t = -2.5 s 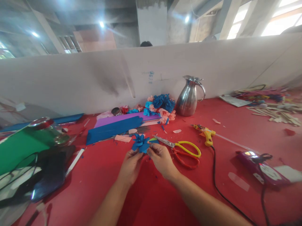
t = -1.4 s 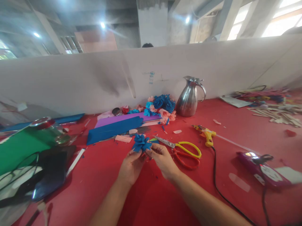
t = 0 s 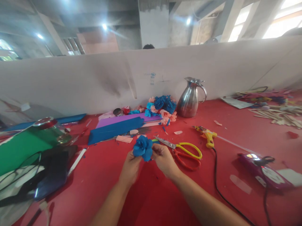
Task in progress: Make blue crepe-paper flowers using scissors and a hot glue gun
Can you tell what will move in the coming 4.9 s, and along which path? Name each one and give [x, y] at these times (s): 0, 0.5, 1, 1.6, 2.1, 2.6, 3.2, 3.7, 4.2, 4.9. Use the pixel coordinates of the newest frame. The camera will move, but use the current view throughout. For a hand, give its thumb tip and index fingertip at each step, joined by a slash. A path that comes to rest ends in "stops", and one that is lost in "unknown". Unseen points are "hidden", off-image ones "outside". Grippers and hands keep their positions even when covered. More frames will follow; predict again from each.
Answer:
blue crepe-paper flower: [143, 148] [143, 141] [143, 141] [143, 143] [146, 153] [143, 144] [145, 141] [141, 136] [138, 137] [138, 138]
yellow hot glue gun: [209, 135] [209, 135] [209, 135] [209, 135] [209, 135] [209, 135] [209, 135] [204, 135] [201, 134] [161, 138]
left hand: [147, 152]/[146, 156] [146, 150]/[147, 150] [145, 149]/[146, 150] [145, 150]/[145, 149] [148, 155]/[147, 147] [145, 148]/[145, 147] [147, 149]/[145, 148] [142, 147]/[139, 146] [141, 147]/[139, 146] [141, 147]/[139, 149]
right hand: [146, 151]/[145, 156] [148, 147]/[149, 153] [149, 146]/[149, 152] [146, 149]/[146, 153] [150, 156]/[147, 155] [151, 146]/[151, 147] [156, 146]/[156, 143] unknown

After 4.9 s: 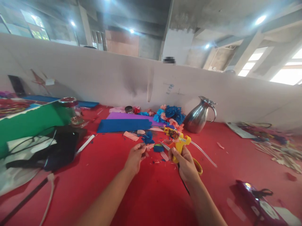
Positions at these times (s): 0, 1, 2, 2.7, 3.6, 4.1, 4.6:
yellow hot glue gun: [180, 142] [164, 148] [165, 148] [165, 148] [166, 147] [208, 142] [205, 146]
left hand: [149, 146]/[146, 148] [150, 146]/[147, 148] [150, 146]/[148, 148] [149, 146]/[149, 150] [148, 145]/[148, 148] [145, 141]/[145, 142] [148, 145]/[149, 143]
right hand: [174, 147]/[175, 152] [163, 154]/[163, 155] [163, 153]/[164, 155] [162, 153]/[164, 158] [163, 153]/[165, 158] [200, 142]/[200, 148] [198, 143]/[199, 146]

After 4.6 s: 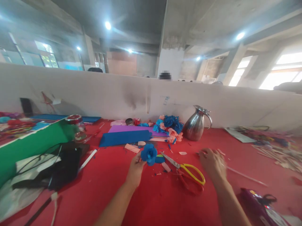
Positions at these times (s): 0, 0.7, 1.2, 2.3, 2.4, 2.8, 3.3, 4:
blue crepe-paper flower: [149, 154] [154, 153] [158, 157] [147, 153] [146, 153] [146, 152] [149, 153] [149, 153]
yellow hot glue gun: [204, 154] [215, 161] stops
scissors with yellow and red handles: [181, 168] [181, 168] [181, 168] [178, 165] [176, 166] [166, 171] [164, 171] [164, 170]
left hand: [149, 156]/[150, 155] [158, 161]/[156, 161] [161, 162]/[160, 156] [153, 153]/[151, 152] [151, 152]/[150, 149] [151, 153]/[149, 151] [153, 155]/[152, 155] [154, 156]/[152, 156]
right hand: [197, 151]/[199, 154] [170, 150]/[164, 157] [167, 156]/[167, 154] [190, 180]/[183, 166] [180, 176]/[178, 163] [172, 177]/[164, 179] [168, 173]/[160, 176] [168, 170]/[160, 172]

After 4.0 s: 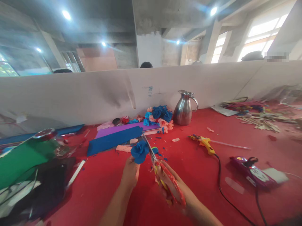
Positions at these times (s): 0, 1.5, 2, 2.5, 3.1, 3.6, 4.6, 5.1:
blue crepe-paper flower: [140, 151] [136, 149] [136, 148] [137, 148] [137, 149] [139, 153] [151, 147] [151, 148]
scissors with yellow and red handles: [157, 164] [159, 167] [161, 168] [165, 170] [172, 165] [177, 153] [181, 152] [181, 152]
left hand: [145, 153]/[144, 153] [143, 153]/[142, 153] [142, 153]/[140, 151] [145, 154]/[142, 152] [145, 154]/[143, 151] [147, 156]/[143, 154] [154, 158]/[155, 157] [156, 157]/[158, 157]
right hand: [159, 165]/[154, 166] [160, 169]/[156, 169] [164, 173]/[159, 171] [168, 177]/[165, 171] [173, 173]/[170, 168] [178, 149]/[177, 150] [152, 157]/[151, 157] [153, 155]/[152, 158]

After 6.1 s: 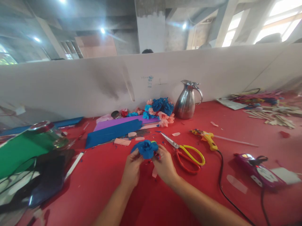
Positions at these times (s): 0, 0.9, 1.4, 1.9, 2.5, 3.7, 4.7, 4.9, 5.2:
blue crepe-paper flower: [147, 149] [146, 146] [146, 147] [149, 150] [153, 147] [148, 151] [153, 139] [157, 125] [154, 100]
left hand: [148, 153]/[149, 147] [147, 150]/[147, 145] [146, 150]/[147, 145] [146, 154]/[152, 154] [124, 144]/[127, 150] [143, 151]/[142, 149] [133, 146]/[132, 146] [134, 146]/[135, 148] [134, 145]/[135, 149]
right hand: [151, 155]/[146, 155] [151, 150]/[151, 154] [158, 146]/[157, 150] [155, 146]/[154, 148] [157, 143]/[159, 145] [153, 148]/[154, 148] [160, 142]/[161, 142] [161, 124]/[164, 125] [156, 104]/[159, 101]

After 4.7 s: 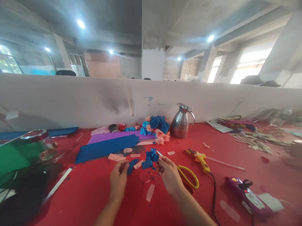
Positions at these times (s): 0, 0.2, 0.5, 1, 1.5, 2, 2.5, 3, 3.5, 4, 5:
blue crepe-paper flower: [152, 156] [157, 142] [156, 119] stops
folded pink crepe-paper strip: [117, 158] [117, 158] [117, 158] [117, 158] [117, 158] [117, 158] [117, 158] [117, 158] [117, 158] [117, 158] [121, 165]
left hand: [130, 163]/[129, 163] [132, 163]/[132, 165] [132, 162]/[132, 166] [140, 167]/[138, 173] [140, 169]/[137, 177] [137, 168]/[134, 170] [137, 167]/[134, 178] [140, 170]/[140, 173] [121, 164]/[119, 172] [116, 167]/[118, 160] [120, 164]/[124, 164]
right hand: [158, 160]/[158, 160] [161, 142]/[163, 143] [157, 122]/[159, 120] [140, 170]/[141, 171] [141, 170]/[139, 170] [143, 170]/[143, 172] [142, 171]/[142, 176] [152, 162]/[153, 166] [161, 157]/[161, 157] [158, 156]/[157, 155] [143, 178]/[137, 179]

